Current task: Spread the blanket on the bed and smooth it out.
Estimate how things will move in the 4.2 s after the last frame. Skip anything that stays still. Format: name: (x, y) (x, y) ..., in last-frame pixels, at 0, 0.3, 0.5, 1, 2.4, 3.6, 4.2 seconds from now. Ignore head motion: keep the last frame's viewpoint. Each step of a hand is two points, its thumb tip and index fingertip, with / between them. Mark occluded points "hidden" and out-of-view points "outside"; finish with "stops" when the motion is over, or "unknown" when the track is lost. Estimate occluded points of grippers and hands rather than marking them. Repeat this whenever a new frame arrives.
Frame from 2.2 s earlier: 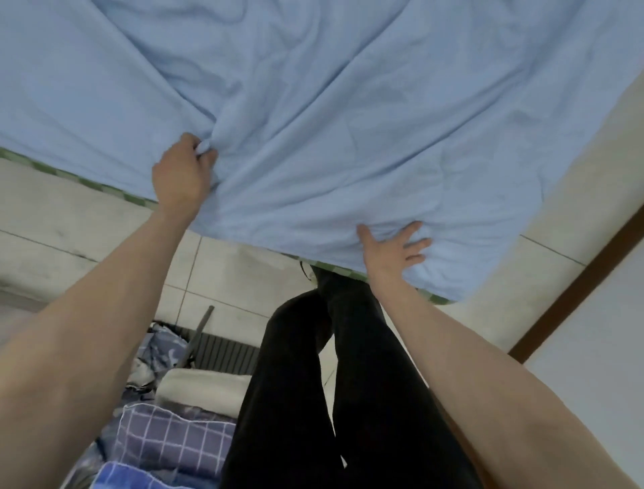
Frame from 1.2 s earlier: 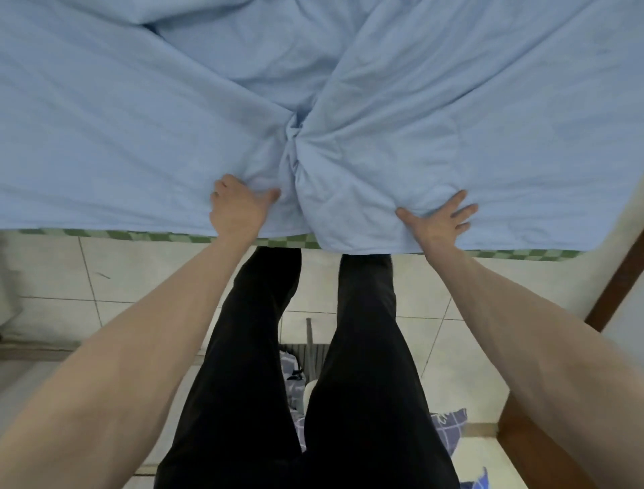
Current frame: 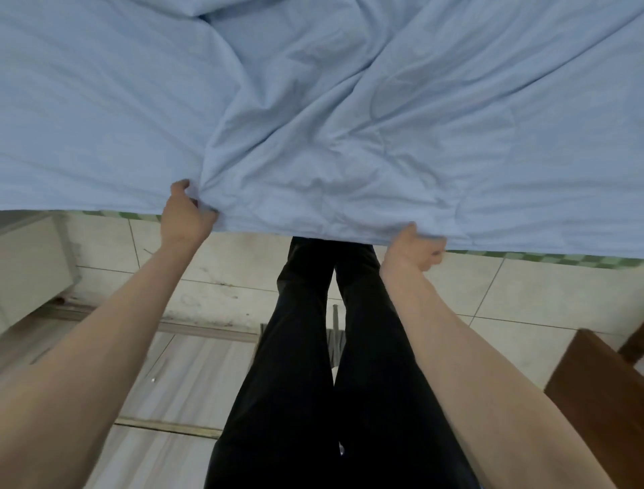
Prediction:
light blue blanket: (332, 111) (331, 122) (329, 119) (282, 97) (143, 76) outside outside
left hand: (212, 210)/(188, 185) (221, 211)/(217, 218) (209, 219)/(209, 215) (174, 161)/(168, 172) outside outside outside
right hand: (413, 225)/(437, 237) (384, 222)/(392, 222) (361, 217)/(387, 219) (298, 188)/(331, 156) (115, 156)/(156, 128) outside outside

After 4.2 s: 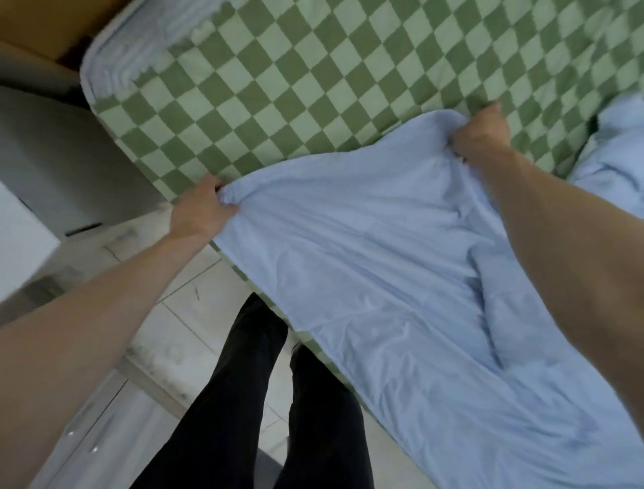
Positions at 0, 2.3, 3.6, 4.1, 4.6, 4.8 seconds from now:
light blue blanket: (453, 302) (425, 219) (457, 238) (433, 235) (416, 224) (417, 251)
green checkered bed sheet: (342, 81) hidden outside stops

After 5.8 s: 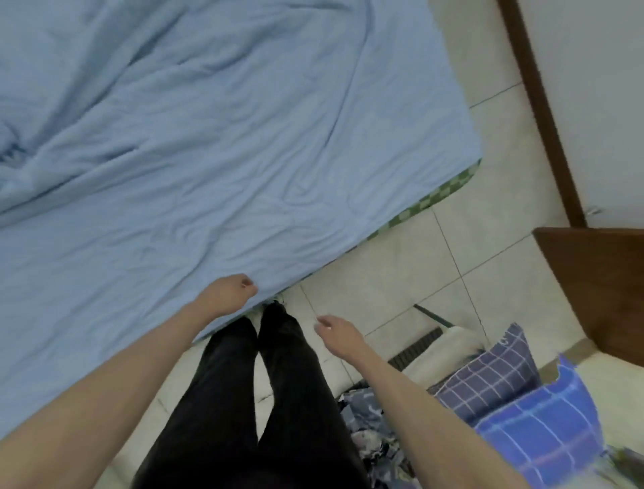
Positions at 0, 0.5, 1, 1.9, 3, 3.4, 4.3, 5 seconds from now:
left hand: (257, 287)/(250, 288) (345, 294)/(331, 300) (500, 237)/(491, 247) outside outside outside outside outside
right hand: (318, 325)/(319, 321) (452, 388)/(439, 379) outside/(627, 210) outside outside outside outside outside

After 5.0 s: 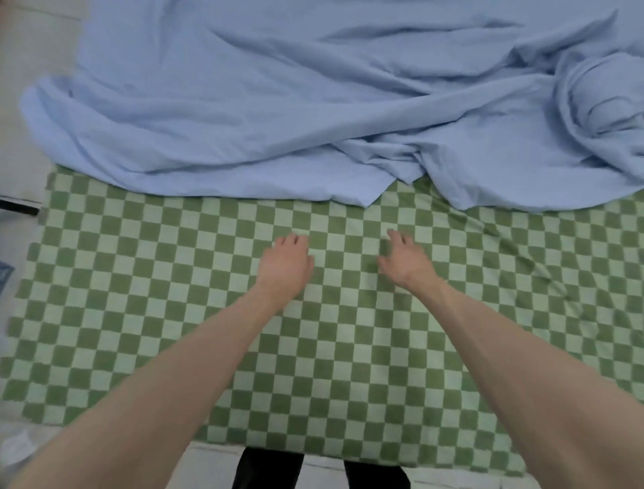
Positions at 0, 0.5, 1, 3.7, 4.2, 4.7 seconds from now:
light blue blanket: (332, 91) (321, 139) (340, 162) (155, 229) (142, 220) (128, 210)
left hand: (311, 253)/(305, 240) (321, 197)/(321, 195) (242, 366)/(244, 374) outside unknown
right hand: (381, 257)/(392, 234) (353, 282)/(372, 237) (384, 304)/(366, 299) unknown

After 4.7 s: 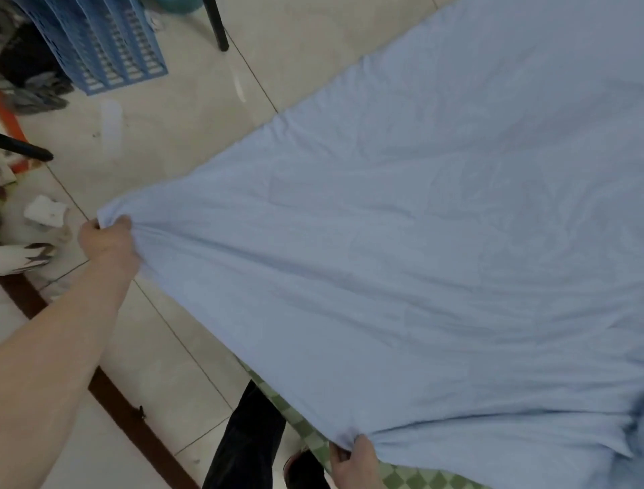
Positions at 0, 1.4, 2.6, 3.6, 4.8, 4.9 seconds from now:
light blue blanket: (453, 242) (540, 426) outside outside outside outside
left hand: (129, 218)/(119, 220) (386, 476)/(389, 462) outside outside outside outside
right hand: (353, 428)/(350, 422) outside outside outside outside outside

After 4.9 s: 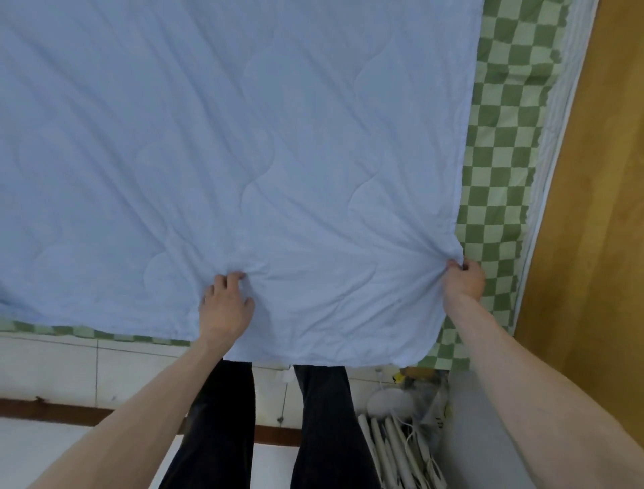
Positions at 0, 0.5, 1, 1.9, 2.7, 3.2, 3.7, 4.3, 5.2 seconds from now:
light blue blanket: (231, 166) (214, 159) (204, 129) (119, 149) (61, 170) outside outside outside outside
left hand: (247, 303)/(238, 280) (184, 306)/(178, 311) (185, 275)/(171, 294) (57, 320)/(61, 334) outside outside outside outside outside
right hand: (454, 262)/(450, 262) (404, 256)/(422, 230) (368, 246)/(393, 219) (235, 278)/(275, 236) (105, 286)/(169, 245) outside/(13, 231) outside outside outside

